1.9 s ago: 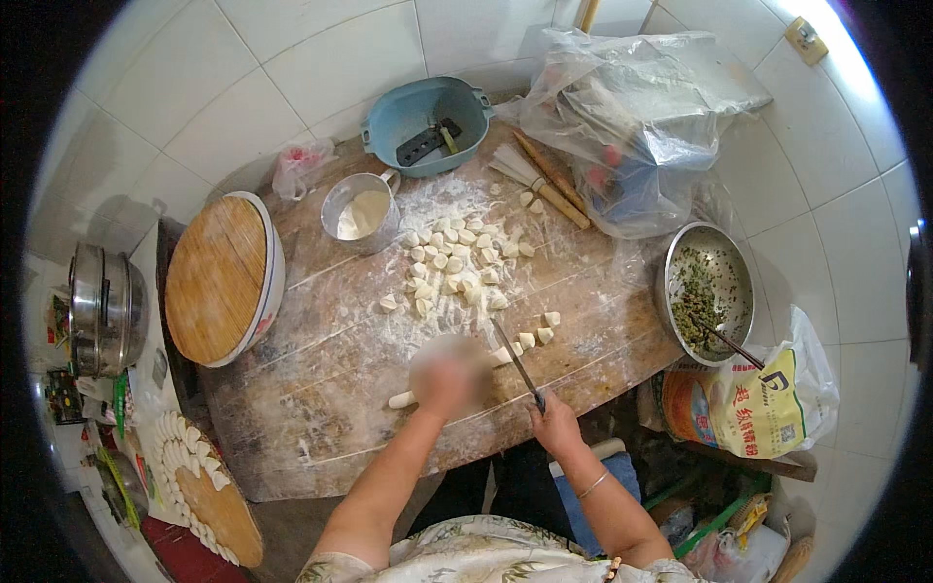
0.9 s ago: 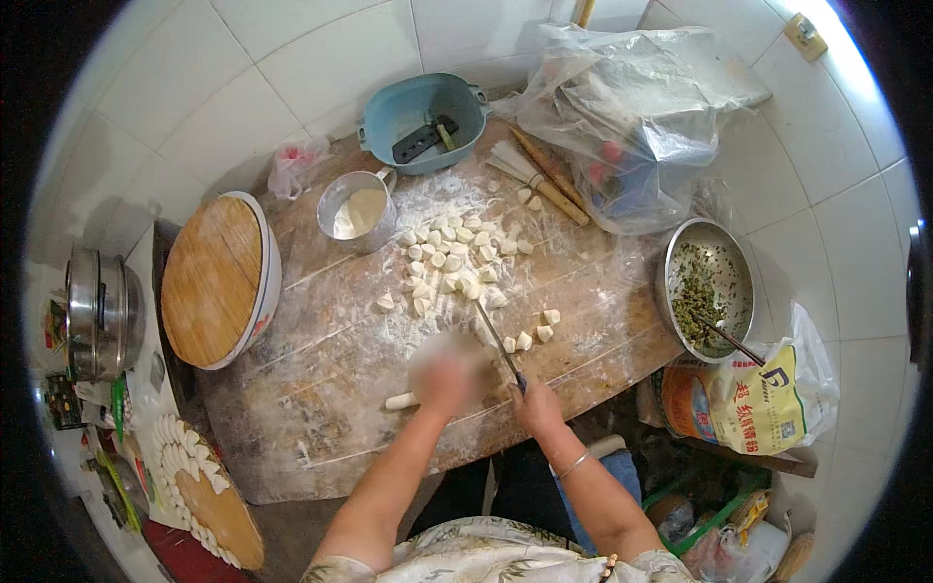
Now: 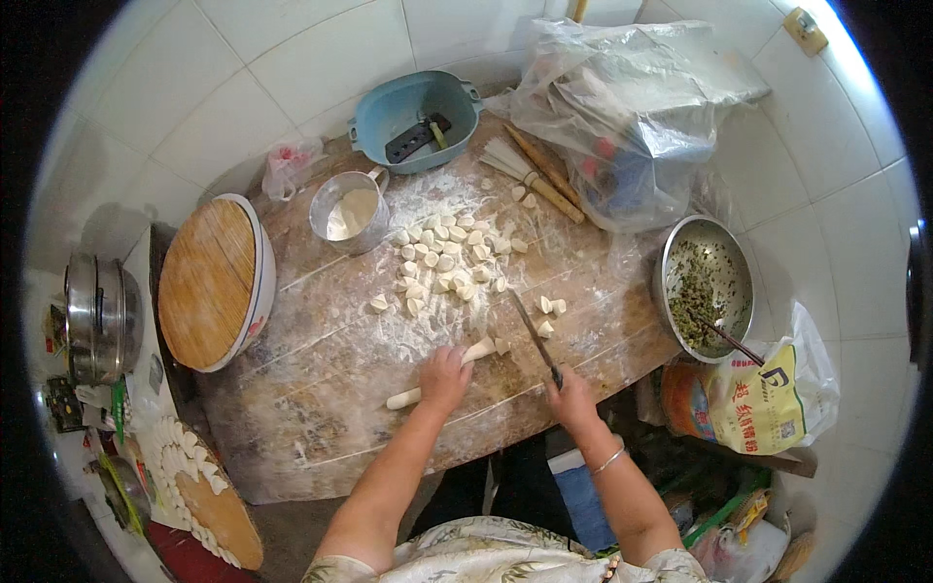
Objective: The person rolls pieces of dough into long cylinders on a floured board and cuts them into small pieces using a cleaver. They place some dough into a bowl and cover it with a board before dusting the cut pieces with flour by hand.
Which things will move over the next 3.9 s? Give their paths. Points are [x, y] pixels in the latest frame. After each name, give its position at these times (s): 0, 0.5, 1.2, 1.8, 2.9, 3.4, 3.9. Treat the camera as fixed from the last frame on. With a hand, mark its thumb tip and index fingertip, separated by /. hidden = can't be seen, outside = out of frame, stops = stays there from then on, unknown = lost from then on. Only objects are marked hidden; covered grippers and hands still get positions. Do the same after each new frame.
cleaver: [536, 340] [531, 389] [503, 373] [499, 378] [485, 372] [486, 372] [478, 365]
long thin dough cylinder: [442, 375] [438, 370] [438, 378] [440, 384] [424, 386] stops
left hand: [470, 365]/[463, 349] [460, 354]/[450, 343] [463, 357]/[458, 349] [465, 387]/[468, 368] [448, 376]/[440, 361] [452, 381]/[443, 361] [436, 367]/[429, 357]
right hand: [546, 383]/[555, 375] [546, 425]/[555, 417] [513, 404]/[524, 397] [521, 413]/[529, 404] [496, 412]/[509, 408] [496, 409]/[508, 406] [501, 402]/[511, 394]

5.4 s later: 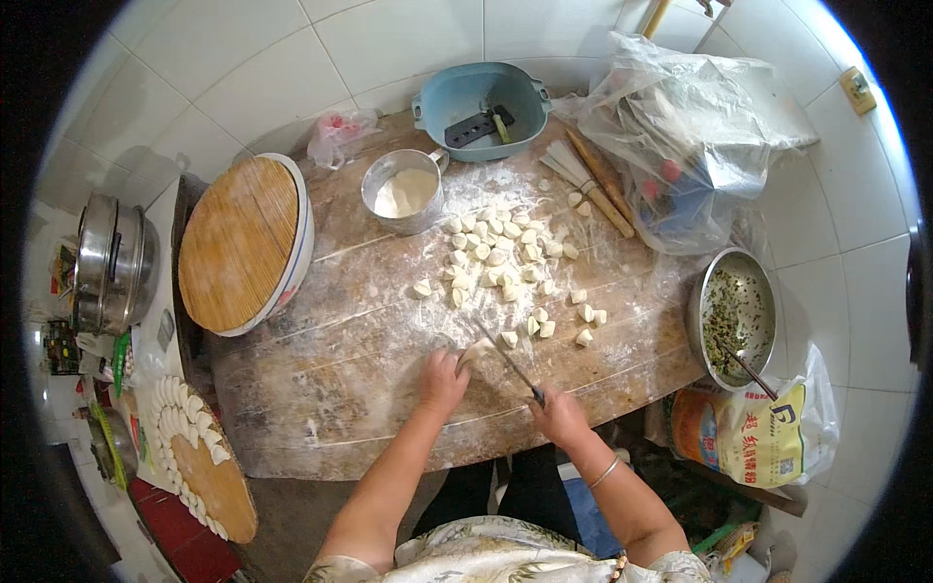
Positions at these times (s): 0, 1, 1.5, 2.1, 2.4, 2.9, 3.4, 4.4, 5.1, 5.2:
cleaver: [509, 361] [480, 358] [485, 364] [485, 373] [469, 364] [470, 379] [455, 368] [460, 378] [649, 319] [645, 314]
long thin dough cylinder: [461, 360] [459, 375] [444, 364] [456, 376] [452, 375] [436, 377] [436, 376] [445, 381] [418, 368] [413, 368]
left hand: [468, 366]/[460, 355] [461, 385]/[454, 373] [452, 366]/[444, 359] [456, 390]/[450, 373] [453, 384]/[446, 372] [440, 378]/[432, 372] [439, 379]/[432, 373] [449, 386]/[439, 379] [420, 370]/[414, 369] [415, 370]/[410, 366]
right hand: [529, 402]/[540, 397] [509, 396]/[519, 388] [515, 398]/[525, 394] [513, 407]/[525, 402] [503, 403]/[512, 398] [498, 413]/[509, 406] [492, 402]/[502, 396] [496, 409]/[504, 401] [640, 360]/[654, 353] [638, 356]/[653, 347]

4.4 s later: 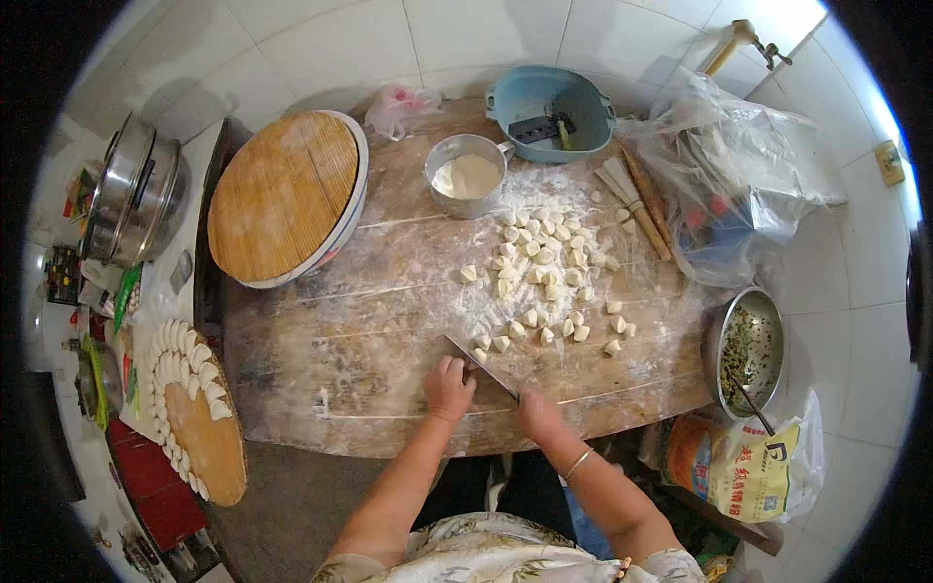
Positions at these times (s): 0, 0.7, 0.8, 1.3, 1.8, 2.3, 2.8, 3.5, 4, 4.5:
cleaver: [484, 369] [668, 339] stops
long thin dough cylinder: [466, 370] [441, 355] [436, 354] [428, 347] [252, 303] [223, 255] [225, 261] [286, 229] [284, 226] hidden
round bamboo cover board: [283, 197] [283, 197] [283, 197] [283, 197] [283, 197] [277, 197] [272, 196] [479, 101] [564, 163] [487, 148]
left hand: [470, 375]/[461, 367] [440, 356]/[434, 354] [435, 355]/[430, 351] [427, 346]/[426, 344] [257, 304]/[260, 301] [232, 253]/[235, 256] [229, 259]/[231, 259] [289, 229]/[286, 230] [293, 231]/[291, 233] [312, 229]/[311, 229]
right hand: [513, 405]/[521, 398] [653, 378]/[666, 373] [651, 373]/[666, 367] [647, 350]/[650, 345] [446, 242]/[438, 249] [349, 209]/[348, 213] [343, 201]/[342, 212] [539, 177]/[532, 175] [624, 273]/[617, 259] [568, 230]/[564, 224]

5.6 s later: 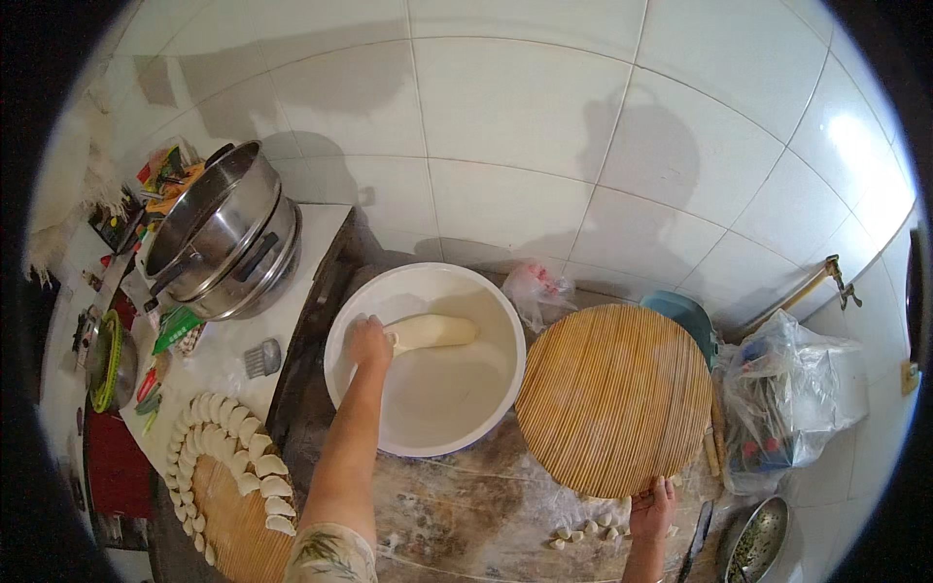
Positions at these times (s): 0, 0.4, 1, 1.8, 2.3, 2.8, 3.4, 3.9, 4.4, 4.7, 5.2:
round bamboo cover board: [614, 401] [636, 374] [422, 356] [431, 362] stops
metal flour cup with handle: [596, 393] [596, 393] [596, 393] [596, 393] [596, 393] [592, 392] [647, 457] [613, 455] [580, 396] stops
pile of small cut dough pieces: [601, 522] [601, 522] [601, 522] [601, 522] [601, 522] [601, 522] [601, 522] [601, 522] [601, 522] [601, 522] [658, 492]
left hand: [381, 335]/[379, 329] [336, 365]/[338, 358] [348, 403]/[349, 399] [516, 537]/[501, 518] [525, 510]/[506, 490] [549, 410]/[542, 416] [595, 476]/[574, 444] [576, 471]/[568, 457] [548, 410]/[543, 406] [537, 457]/[535, 446] [611, 536]/[615, 508]
right hand: [662, 477]/[659, 469] [683, 458]/[679, 447] [508, 388]/[501, 398] [655, 548]/[660, 540] [682, 461]/[683, 453] [673, 464]/[669, 464] [612, 459]/[622, 443] [651, 455]/[649, 447] [724, 472]/[721, 472] [668, 482]/[661, 478] [633, 536]/[651, 511]

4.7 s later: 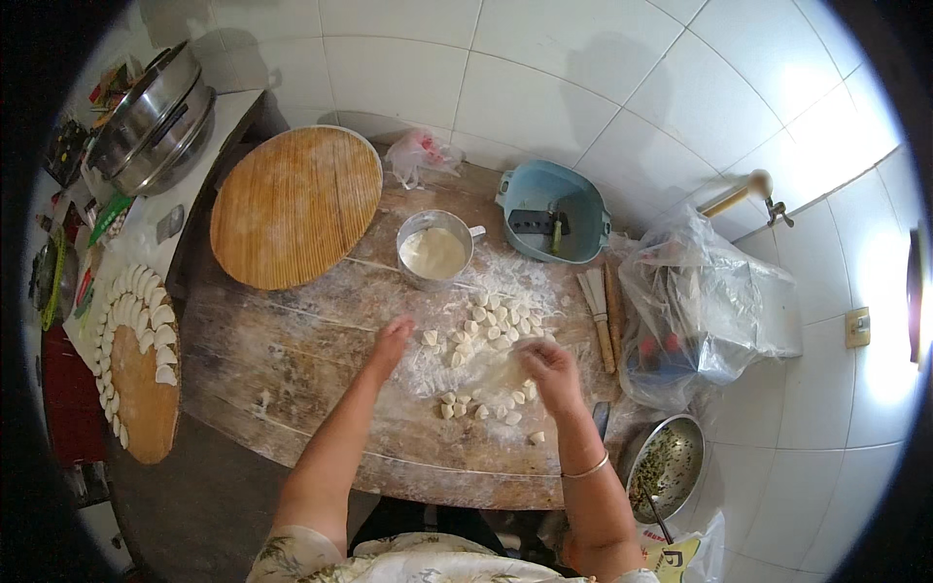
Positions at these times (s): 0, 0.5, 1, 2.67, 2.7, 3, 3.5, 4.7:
metal flour cup with handle: [434, 248] [434, 248] [434, 248] [474, 322] [471, 318] [422, 245] [415, 235] [415, 235]
left hand: [408, 323]/[410, 315] [488, 421]/[492, 389] [467, 435]/[475, 408] [430, 333]/[417, 307] [423, 330]/[410, 306] [404, 269]/[401, 264] [376, 292]/[381, 300] [498, 379]/[503, 346]
right hand: [532, 351]/[525, 346] [516, 428]/[536, 402] [496, 429]/[503, 397] [463, 328]/[464, 313] [464, 324]/[466, 310] [534, 319]/[530, 317] [537, 366]/[530, 366] [527, 374]/[547, 345]

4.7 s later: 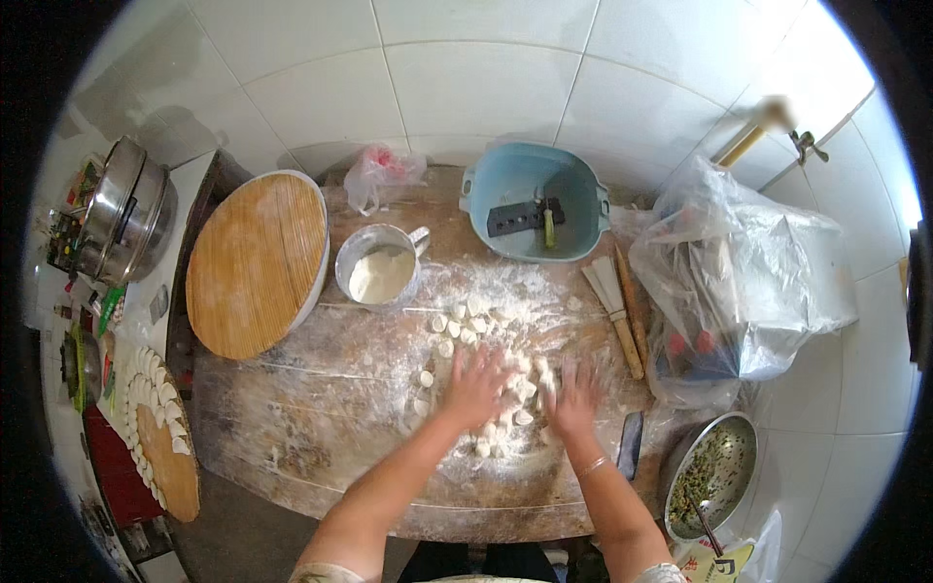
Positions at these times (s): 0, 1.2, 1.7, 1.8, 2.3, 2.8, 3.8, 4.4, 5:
pile of small cut dough pieces: [488, 376] [471, 373] [492, 353] [487, 352] [500, 390] [487, 378] [481, 375] [491, 374] [493, 372]
left hand: [509, 402]/[511, 365] [442, 448]/[433, 406] [484, 383]/[486, 343] [466, 354]/[463, 317] [487, 352]/[489, 320] [441, 392]/[445, 361] [505, 420]/[513, 377] [448, 438]/[424, 405] [454, 472]/[450, 449]
right hand: [542, 392]/[561, 355] [473, 447]/[473, 407] [511, 364]/[537, 328] [484, 358]/[506, 320] [544, 397]/[565, 360] [477, 429]/[477, 391] [530, 408]/[553, 374] [537, 438]/[561, 405] [535, 465]/[542, 441]

